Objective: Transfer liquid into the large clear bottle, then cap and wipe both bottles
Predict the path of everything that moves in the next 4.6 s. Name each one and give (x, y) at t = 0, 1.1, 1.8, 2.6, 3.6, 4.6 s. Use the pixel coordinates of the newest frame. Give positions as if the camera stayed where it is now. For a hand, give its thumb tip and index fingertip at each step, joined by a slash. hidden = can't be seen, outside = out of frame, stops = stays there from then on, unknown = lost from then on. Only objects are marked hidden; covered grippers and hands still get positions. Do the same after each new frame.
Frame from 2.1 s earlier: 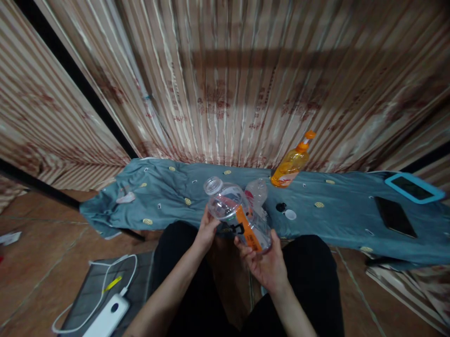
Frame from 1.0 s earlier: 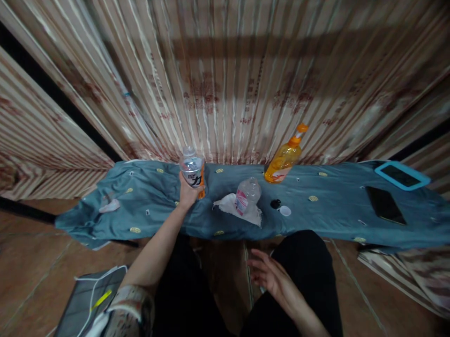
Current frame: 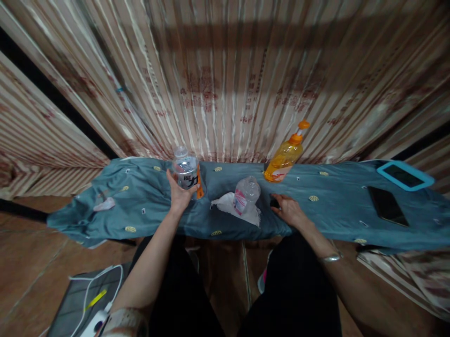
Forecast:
black bottle cap: (274, 202) (251, 181) stops
left hand: (197, 184)/(165, 168) (254, 211)/(239, 180) stops
right hand: (273, 206)/(271, 196) (255, 185)/(249, 184) (249, 187)/(251, 179) (247, 185)/(252, 178) (247, 186)/(254, 179) (261, 199)/(260, 195)

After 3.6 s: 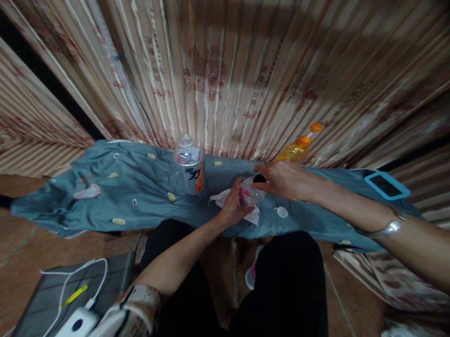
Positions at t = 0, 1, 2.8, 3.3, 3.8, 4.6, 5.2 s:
black bottle cap: (259, 179) (257, 178) (251, 175) (254, 175) (258, 176) (255, 178) (254, 179)
white tissue: (232, 203) (232, 203) (263, 185) (263, 186) (253, 189) (256, 192) (257, 190)
left hand: (254, 209)/(242, 177) (253, 208)/(241, 175) (248, 206)/(231, 171) unknown
right hand: (252, 184)/(260, 177) (261, 197)/(259, 194) (259, 190)/(258, 184) (238, 187)/(231, 182) (242, 211)/(234, 199) (249, 199)/(259, 185) (247, 198)/(254, 187)

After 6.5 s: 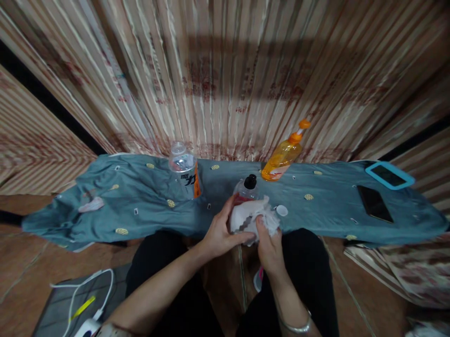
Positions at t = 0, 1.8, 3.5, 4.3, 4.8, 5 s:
small clear bottle with pink label: (245, 195) (251, 195) (280, 180) stops
black bottle cap: (250, 182) (259, 181) (292, 157) (299, 164) stops
white tissue: (253, 217) (239, 210) (248, 211) (245, 210) stops
left hand: (252, 234)/(240, 194) (248, 218)/(245, 203) (251, 215)/(251, 210) (246, 214)/(247, 210) stops
right hand: (257, 218)/(251, 208) (243, 204)/(251, 190) (276, 179)/(282, 176) (273, 196)/(281, 193) unknown

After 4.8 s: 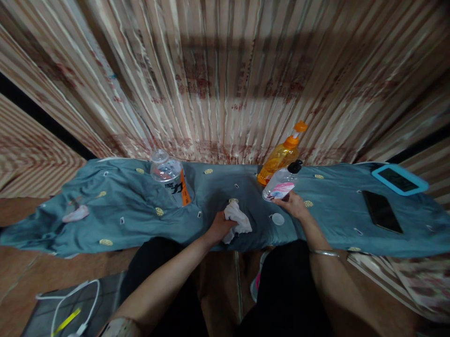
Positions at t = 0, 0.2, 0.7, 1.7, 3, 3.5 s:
large clear bottle with orange label: (170, 180) (170, 180) (170, 180) (173, 179) (204, 186) (207, 187)
white bottle cap: (278, 219) (278, 219) (278, 219) (274, 219) (202, 168) (209, 171)
left hand: (238, 224)/(240, 219) (239, 225)/(240, 218) (241, 217)/(244, 216) (189, 193)/(147, 175) (203, 203)/(192, 181) (205, 204)/(196, 180)

